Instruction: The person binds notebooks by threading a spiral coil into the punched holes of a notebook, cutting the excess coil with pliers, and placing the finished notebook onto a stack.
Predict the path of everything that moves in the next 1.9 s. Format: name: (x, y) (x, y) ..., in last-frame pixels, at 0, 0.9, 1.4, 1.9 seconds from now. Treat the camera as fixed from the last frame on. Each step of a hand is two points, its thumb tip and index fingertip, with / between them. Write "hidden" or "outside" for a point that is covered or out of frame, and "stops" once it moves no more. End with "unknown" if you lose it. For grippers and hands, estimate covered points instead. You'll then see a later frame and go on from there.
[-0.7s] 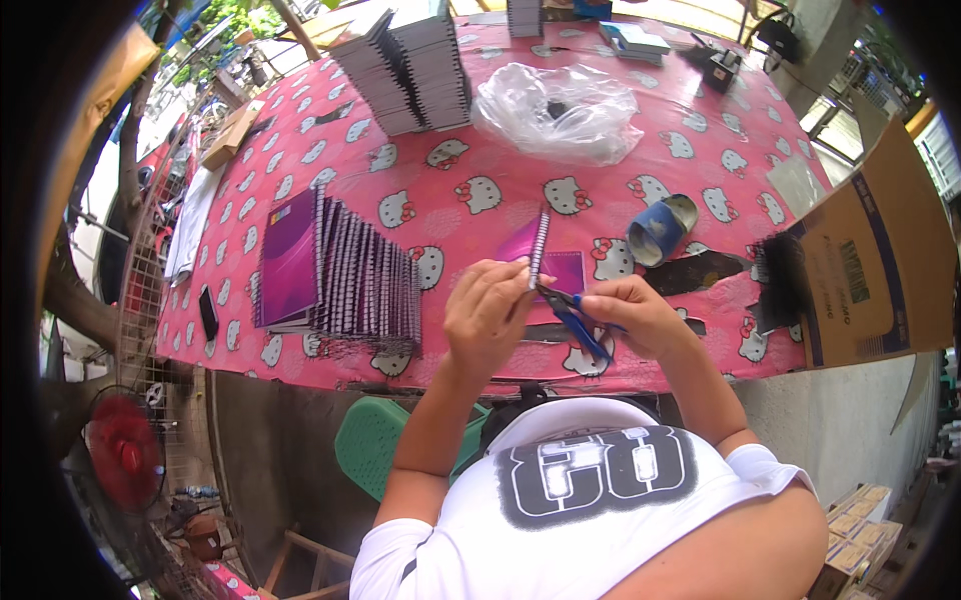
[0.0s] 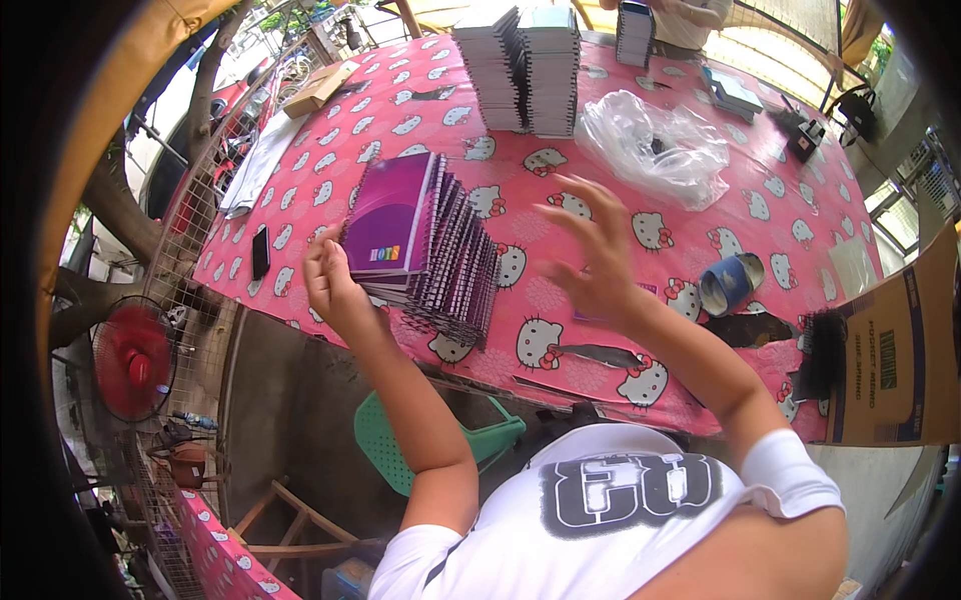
translucent white plastic bag: (653, 147) (657, 151) (719, 163) (730, 155)
left hand: (320, 242)/(338, 240) (609, 126)/(588, 145) (706, 169)/(677, 153) (504, 138)/(464, 141)
right hand: (533, 269)/(544, 208) (706, 147)/(728, 175) (758, 163)/(761, 160) (731, 117)/(764, 96)

